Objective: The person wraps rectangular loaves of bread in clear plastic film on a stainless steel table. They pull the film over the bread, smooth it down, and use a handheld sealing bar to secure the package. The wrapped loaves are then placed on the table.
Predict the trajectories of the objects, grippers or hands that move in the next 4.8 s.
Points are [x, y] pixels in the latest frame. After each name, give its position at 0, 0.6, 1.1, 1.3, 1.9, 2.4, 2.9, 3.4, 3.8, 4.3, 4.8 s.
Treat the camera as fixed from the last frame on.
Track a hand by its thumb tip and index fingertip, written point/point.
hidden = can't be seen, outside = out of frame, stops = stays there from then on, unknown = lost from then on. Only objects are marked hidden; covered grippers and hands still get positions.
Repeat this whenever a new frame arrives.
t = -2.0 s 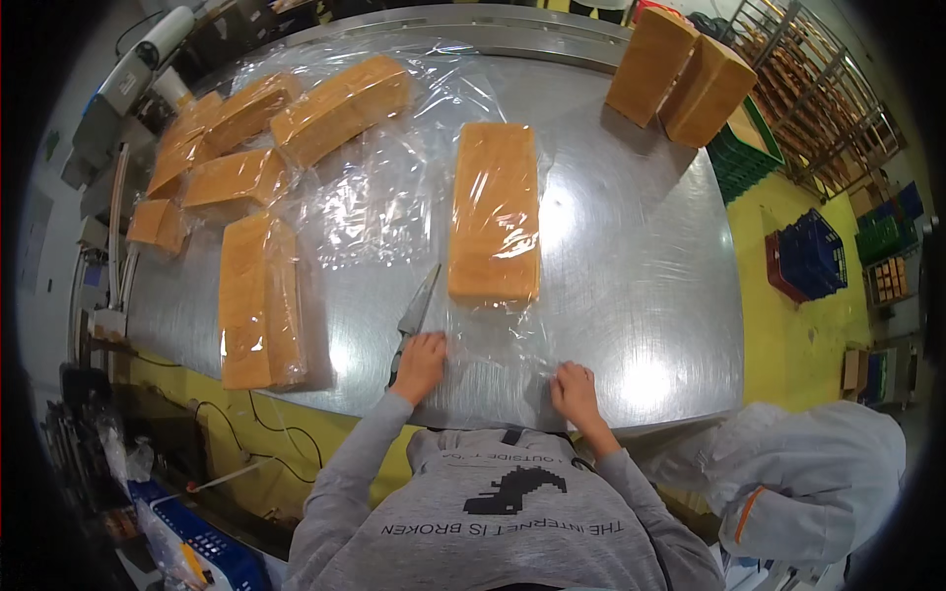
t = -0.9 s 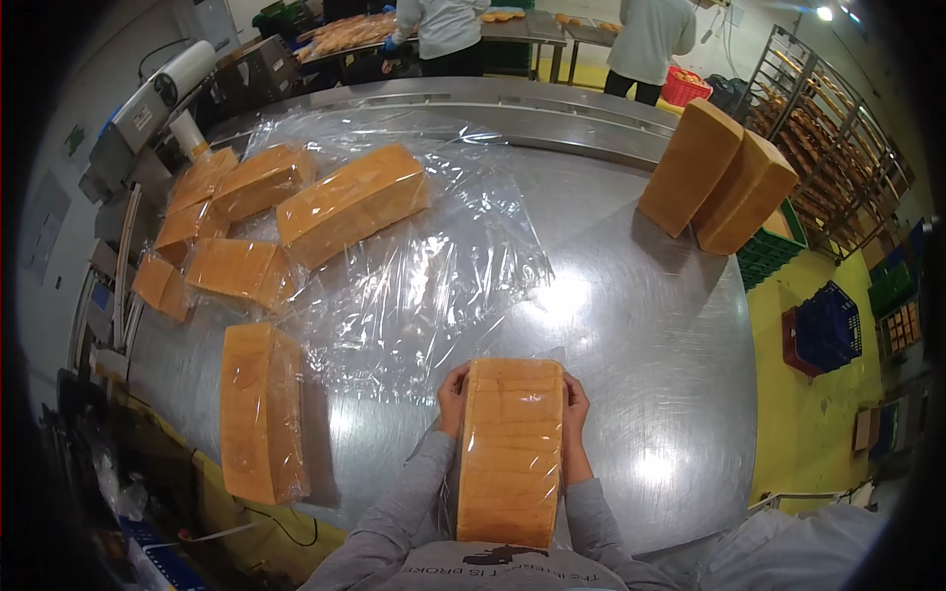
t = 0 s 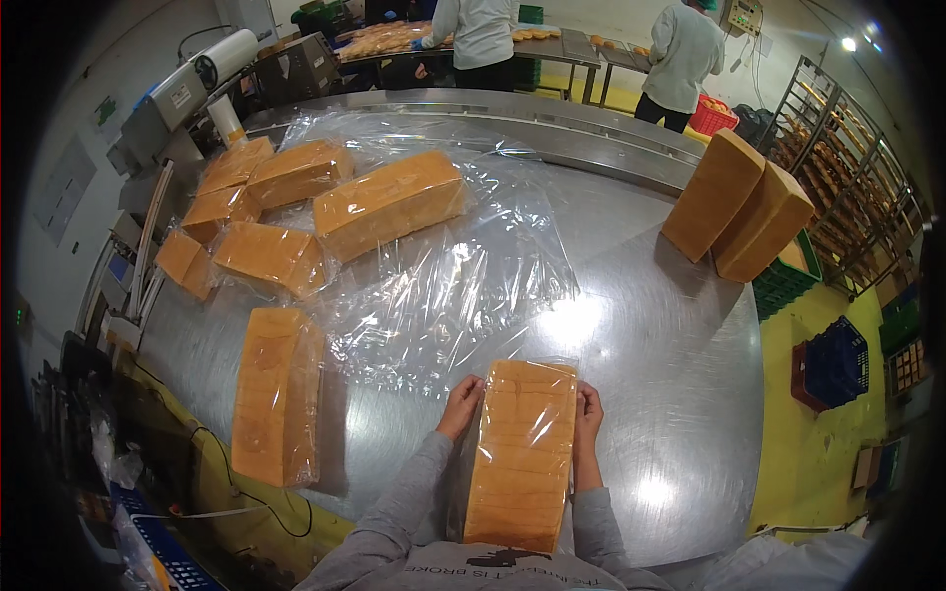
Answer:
bread loaf in clear bag: [522, 454] [524, 458] [525, 457] [525, 456] [539, 459] [544, 462] [561, 455] [269, 417] [202, 373] [200, 349] [179, 346]
left hand: [482, 383]/[486, 390] [485, 364]/[479, 388] [486, 364]/[488, 388] [485, 364]/[487, 390] [503, 361]/[498, 387] [461, 539]/[452, 510] [448, 533]/[457, 524] [136, 382]/[146, 369] [139, 368]/[150, 366] [159, 291]/[160, 287] [402, 422]/[397, 379]
right hand: [578, 392]/[577, 388] [595, 388]/[572, 406] [592, 394]/[583, 403] [591, 393]/[584, 398] [627, 379]/[602, 403] [635, 383]/[609, 382] [617, 371]/[593, 384] [381, 420]/[380, 394] [223, 336]/[231, 347] [235, 361]/[241, 338] [494, 375]/[498, 373]

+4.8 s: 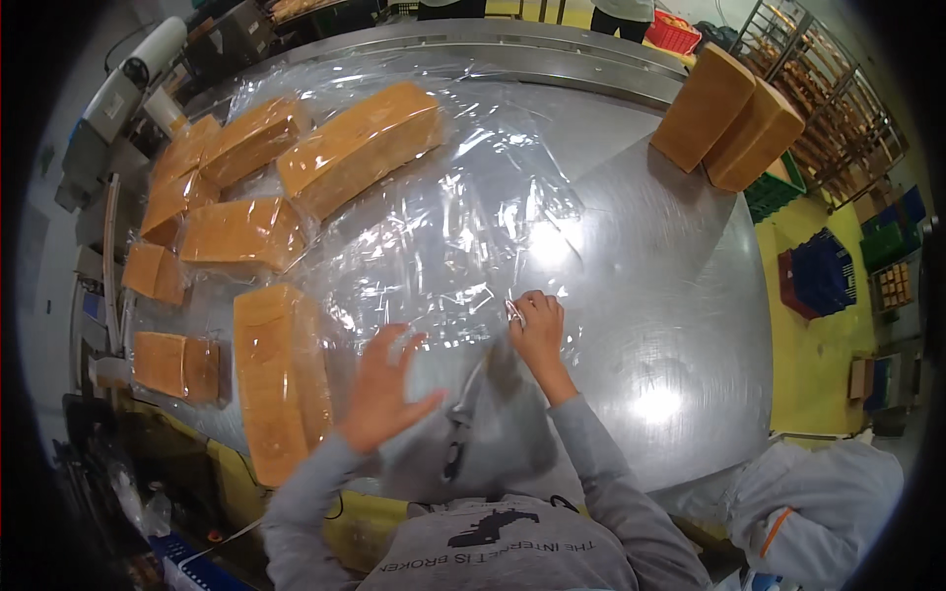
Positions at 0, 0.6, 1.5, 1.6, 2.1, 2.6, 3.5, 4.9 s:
rectangular bread loaf: [701, 106] [701, 106] [669, 137] [675, 139] [667, 128] [610, 276] [648, 357] [667, 336]
clear plastic bag: [480, 251] [680, 194] [674, 155] [677, 157] [668, 187] [598, 381] [382, 450] [574, 307]
left hand: [435, 384]/[420, 337] [634, 140]/[634, 114] [663, 92]/[669, 99] [665, 95]/[668, 104] [644, 155]/[638, 159] [575, 360]/[574, 355] [111, 236]/[63, 244] [819, 130]/[640, 71]
right hand: [513, 308]/[517, 306] [745, 206]/[740, 205] [710, 128]/[689, 119] [714, 128]/[695, 125] [708, 168]/[686, 161] [646, 350]/[650, 330] [771, 399]/[762, 395] [750, 103]/[729, 90]

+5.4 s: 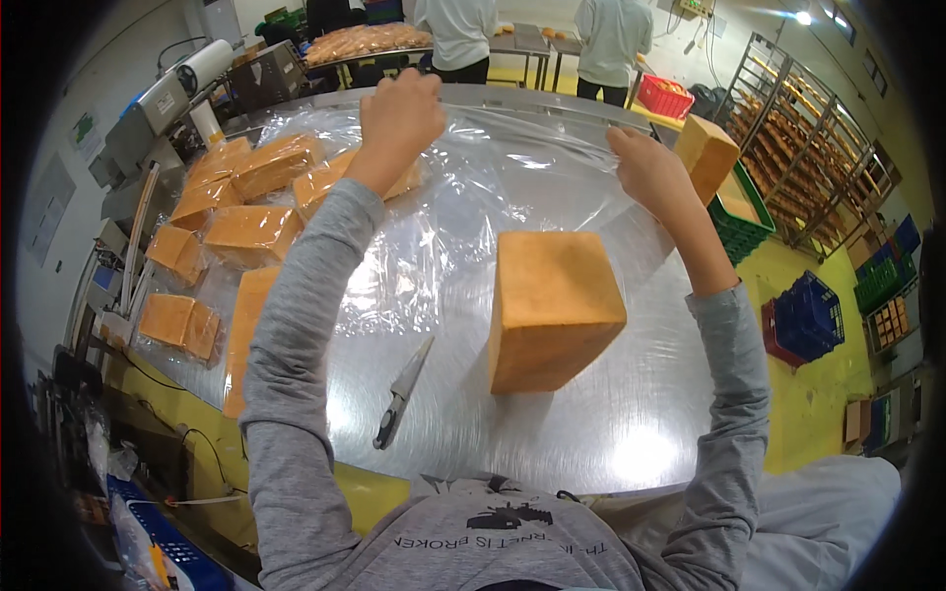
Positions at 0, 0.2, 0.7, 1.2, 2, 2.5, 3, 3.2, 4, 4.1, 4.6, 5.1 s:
rectangular bread loaf: [551, 309] [551, 309] [551, 309] [551, 309] [551, 309] [551, 309] [551, 309] [552, 309] [557, 310] [558, 312] [518, 311] [500, 382]
clear plastic bag: [525, 170] [548, 191] [545, 214] [557, 263] [556, 289] [560, 290] [552, 302] [548, 301] [553, 310] [554, 312] [514, 319] [501, 391]
left hand: [434, 108]/[429, 103] [437, 147]/[433, 144] [465, 200]/[460, 223] [479, 291]/[471, 283] [464, 331]/[470, 324] [484, 315]/[483, 321] [480, 357]/[473, 357] [490, 327]/[485, 309] [500, 331]/[503, 321] [504, 341]/[507, 332] [496, 352]/[514, 357] [453, 434]/[453, 430]
right hand: [628, 154]/[624, 148] [645, 185]/[646, 179] [627, 211]/[627, 217] [631, 278]/[645, 267] [622, 334]/[618, 323] [601, 309]/[598, 308] [574, 363]/[585, 355] [607, 322]/[601, 306] [558, 378]/[555, 376] [563, 369]/[556, 376] [546, 314]/[553, 325] [545, 441]/[543, 445]

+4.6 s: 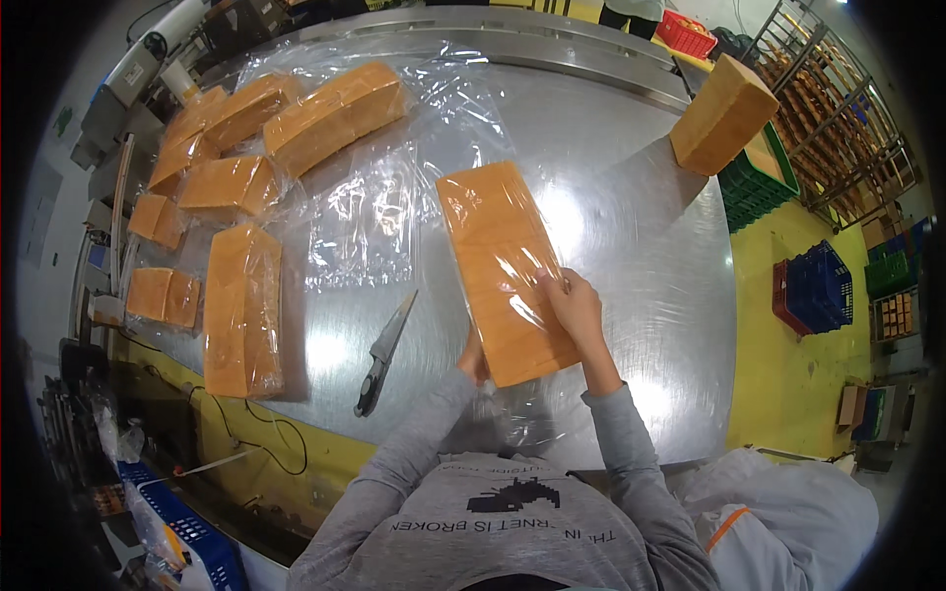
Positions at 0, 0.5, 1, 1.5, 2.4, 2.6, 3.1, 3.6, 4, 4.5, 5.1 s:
rectangular bread loaf: [508, 273] [488, 356] [492, 349] [495, 350] [506, 361] [506, 360] [458, 377] [442, 391] [168, 394] [171, 339] [164, 301]
clear plastic bag: [508, 273] [493, 359] [496, 360] [498, 361] [518, 349] [518, 346] [467, 370] [457, 379] [188, 385] [175, 335] [166, 301]
left hand: [487, 309]/[509, 313] [439, 401]/[440, 394] [448, 288]/[451, 280] [434, 257]/[451, 273] [470, 473]/[465, 466] [442, 447]/[449, 446] [342, 417]/[352, 419] [328, 415]/[331, 416] [98, 402]/[103, 397] [128, 313]/[127, 314] [130, 285]/[128, 284]
right hand: [544, 274]/[552, 284] [536, 418]/[535, 417] [536, 276]/[530, 266] [566, 264]/[552, 284] [541, 221]/[520, 246] [543, 234]/[523, 256] [566, 303]/[548, 307] [530, 305]/[515, 305] [234, 335]/[246, 322] [183, 309]/[178, 323] [183, 236]/[193, 225]

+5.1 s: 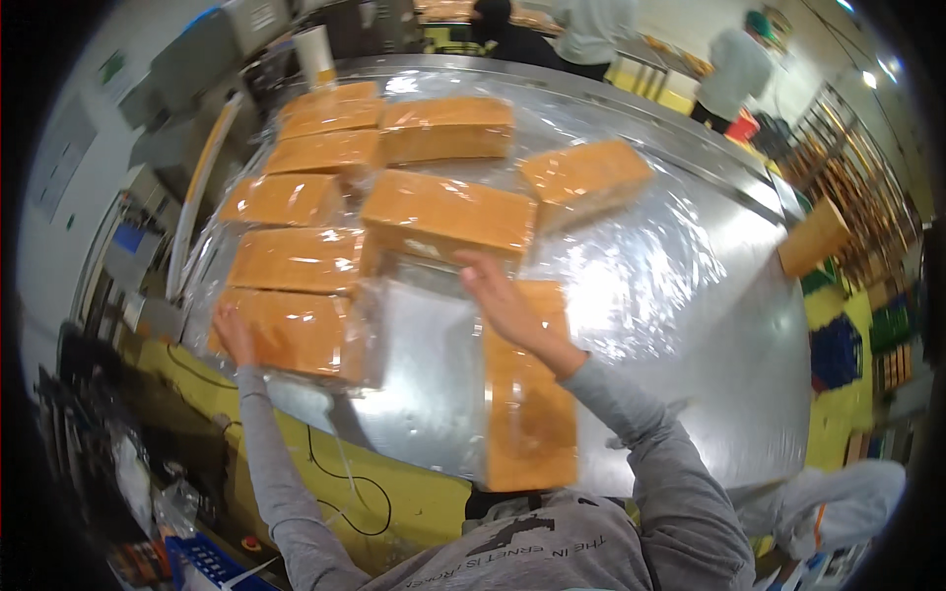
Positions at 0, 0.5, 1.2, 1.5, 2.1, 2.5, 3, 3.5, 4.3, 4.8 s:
rectangular bread loaf: [290, 332] [312, 332] stops
rectangular bread loaf: [813, 238] [813, 238] [813, 238] [813, 238] [813, 238] [808, 265] [795, 269] [806, 272] [744, 365] [781, 380]
clear plastic bag: [290, 332] [312, 332] stops
clear plastic bag: hidden [694, 309] [818, 315] [821, 288] [800, 328] [808, 289] [789, 283] [770, 336] [694, 438] [725, 446]
black-handled knife: [662, 426] [662, 426] [662, 426] [662, 426] [662, 426] [662, 426] [662, 426] [662, 426] [662, 426] [642, 415]
left hand: [236, 298]/[227, 294] [697, 361]/[701, 334] [803, 303]/[802, 301] [800, 223]/[795, 220] [794, 311]/[794, 294] [812, 269]/[795, 246] [807, 267]/[795, 246] [780, 318]/[762, 302] [660, 414]/[650, 391] [649, 407]/[648, 394]
right hand: [476, 274]/[471, 258] [704, 369]/[701, 365] [839, 332]/[837, 333] [848, 343]/[849, 343] [844, 359]/[844, 361] [847, 284]/[841, 280] [814, 270]/[807, 264] [791, 319]/[780, 314] [734, 419]/[733, 412] [801, 438]/[803, 432]

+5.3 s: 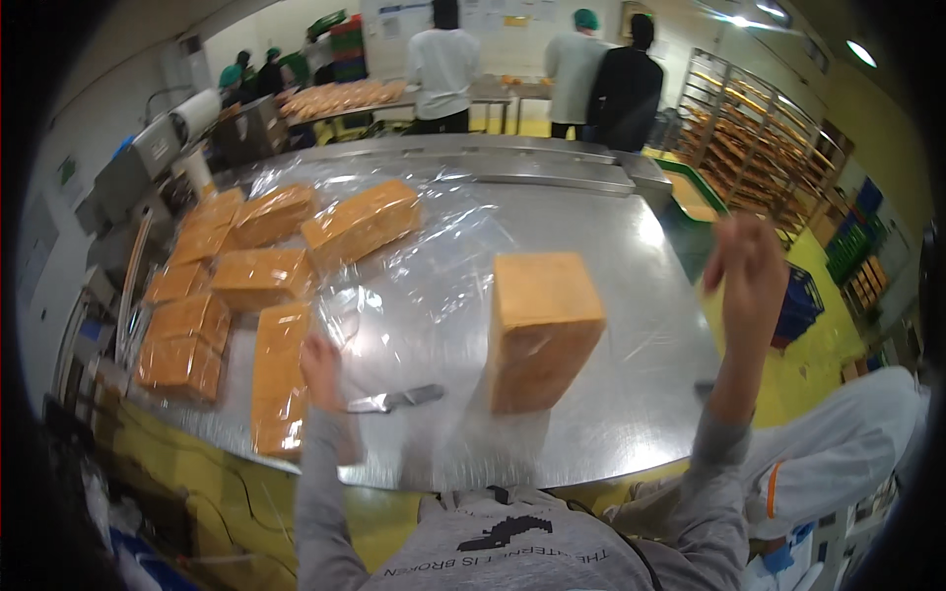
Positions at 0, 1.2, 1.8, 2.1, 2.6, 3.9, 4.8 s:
clear plastic bag: [517, 325] [460, 189] [473, 212] [484, 215] [512, 202] [515, 275] [522, 300]
left hand: [313, 339]/[312, 340] [451, 100]/[447, 103] [478, 157]/[473, 141] [491, 175]/[456, 172] [468, 165]/[446, 171] [438, 292]/[439, 299] [449, 349]/[454, 350]
right hand: [711, 222]/[706, 225] [501, 122]/[509, 115] [503, 178]/[541, 149] [516, 153]/[552, 143] [565, 162]/[572, 151] [604, 265]/[590, 278] [590, 338]/[582, 334]

